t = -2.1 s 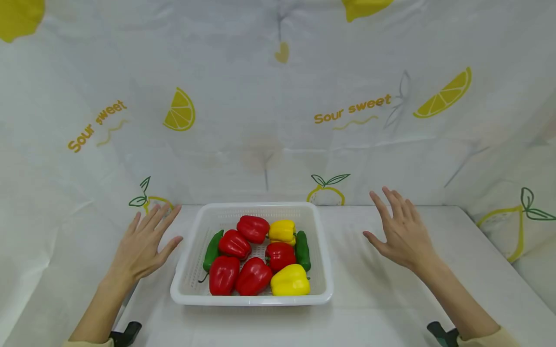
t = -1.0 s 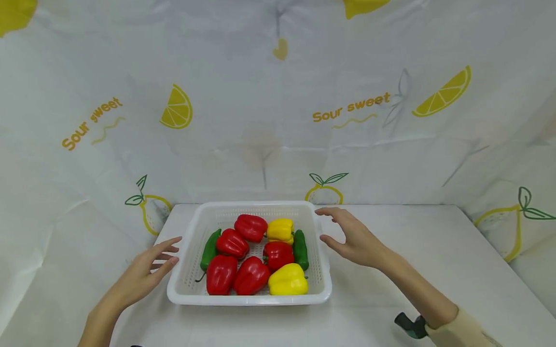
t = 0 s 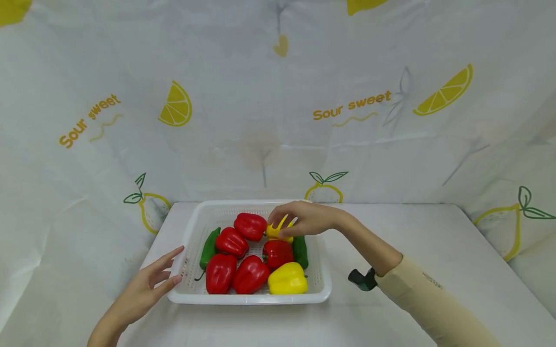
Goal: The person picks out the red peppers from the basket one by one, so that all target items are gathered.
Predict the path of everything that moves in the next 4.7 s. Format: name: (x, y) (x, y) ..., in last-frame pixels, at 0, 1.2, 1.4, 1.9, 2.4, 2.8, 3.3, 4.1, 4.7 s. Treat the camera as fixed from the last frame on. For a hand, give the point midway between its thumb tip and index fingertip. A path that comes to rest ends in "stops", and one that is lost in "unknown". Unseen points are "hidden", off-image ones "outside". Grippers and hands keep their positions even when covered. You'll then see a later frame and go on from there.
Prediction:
small red bell pepper: (277, 254) (277, 254) (277, 254) (276, 256) (276, 256) (276, 255) (277, 256) (273, 232) (291, 208)
right hand: (280, 235) (278, 254) (278, 255) (278, 257) (277, 256) (275, 256) (276, 257) (276, 230) (296, 200)

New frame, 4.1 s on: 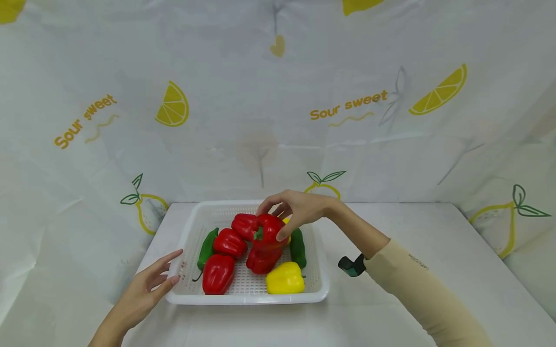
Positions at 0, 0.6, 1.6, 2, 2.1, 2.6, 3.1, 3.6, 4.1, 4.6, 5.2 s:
small red bell pepper: (271, 231) (289, 207) (326, 198) (338, 192) (341, 193) (349, 194) (357, 203) (363, 214) stops
right hand: (274, 230) (294, 200) (333, 195) (342, 198) (344, 198) (355, 196) (360, 205) (366, 213) (366, 214) (369, 204) (340, 193)

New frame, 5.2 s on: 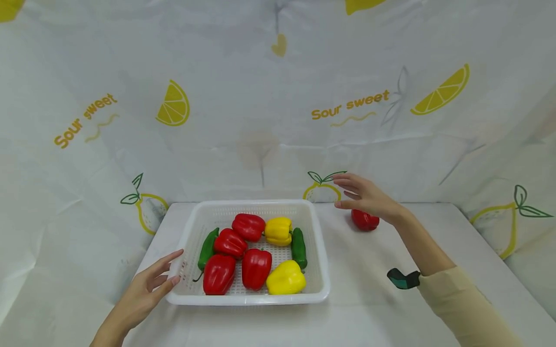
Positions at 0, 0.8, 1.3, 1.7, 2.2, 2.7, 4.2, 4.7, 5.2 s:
red bell pepper: (248, 227) (248, 227) (248, 227) (248, 227) (248, 227) (249, 229) (248, 229) (253, 214) (277, 204)
right hand: (341, 193) (286, 202) (264, 207) (252, 211) (251, 225) (253, 230) (252, 230) (259, 215) (281, 204)

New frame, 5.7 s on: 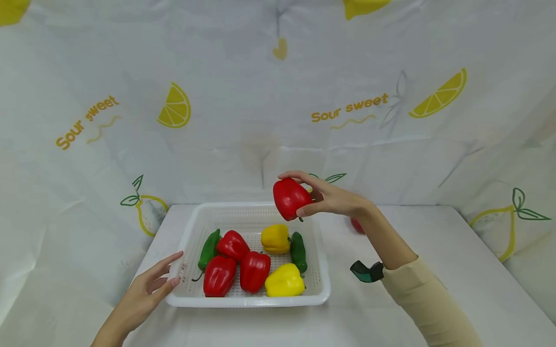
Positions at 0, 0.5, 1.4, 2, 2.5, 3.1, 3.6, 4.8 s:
red bell pepper: (292, 199) (305, 199) (326, 202) (334, 199) (336, 199) (339, 205) (353, 198) (390, 205)
right hand: (295, 197) (315, 199) (335, 200) (347, 199) (353, 193) (355, 197) (360, 200) (396, 206)

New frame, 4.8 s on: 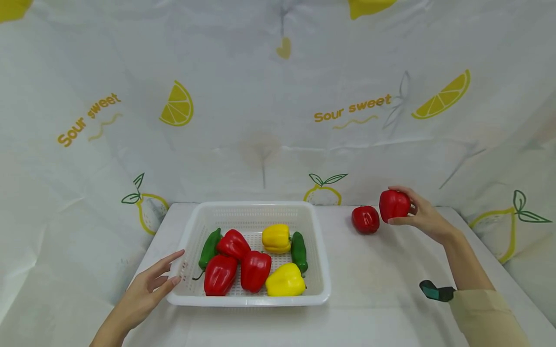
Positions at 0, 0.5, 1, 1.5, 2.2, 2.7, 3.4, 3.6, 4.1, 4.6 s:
red bell pepper: (394, 206) (391, 214) stops
right hand: (397, 207) (394, 212) (392, 213) (391, 213) (403, 202) (389, 195) (343, 197) (328, 202) (302, 209) (274, 219)

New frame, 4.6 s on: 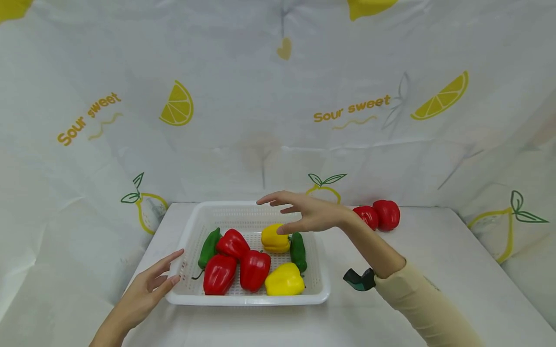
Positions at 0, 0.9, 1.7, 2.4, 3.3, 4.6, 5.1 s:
large red bell pepper: (255, 270) (255, 270) (253, 271) (252, 275) (258, 245) (303, 210) (317, 204)
right hand: (274, 219) (253, 250) (256, 269) (257, 273) (263, 242) (306, 211) (318, 207)

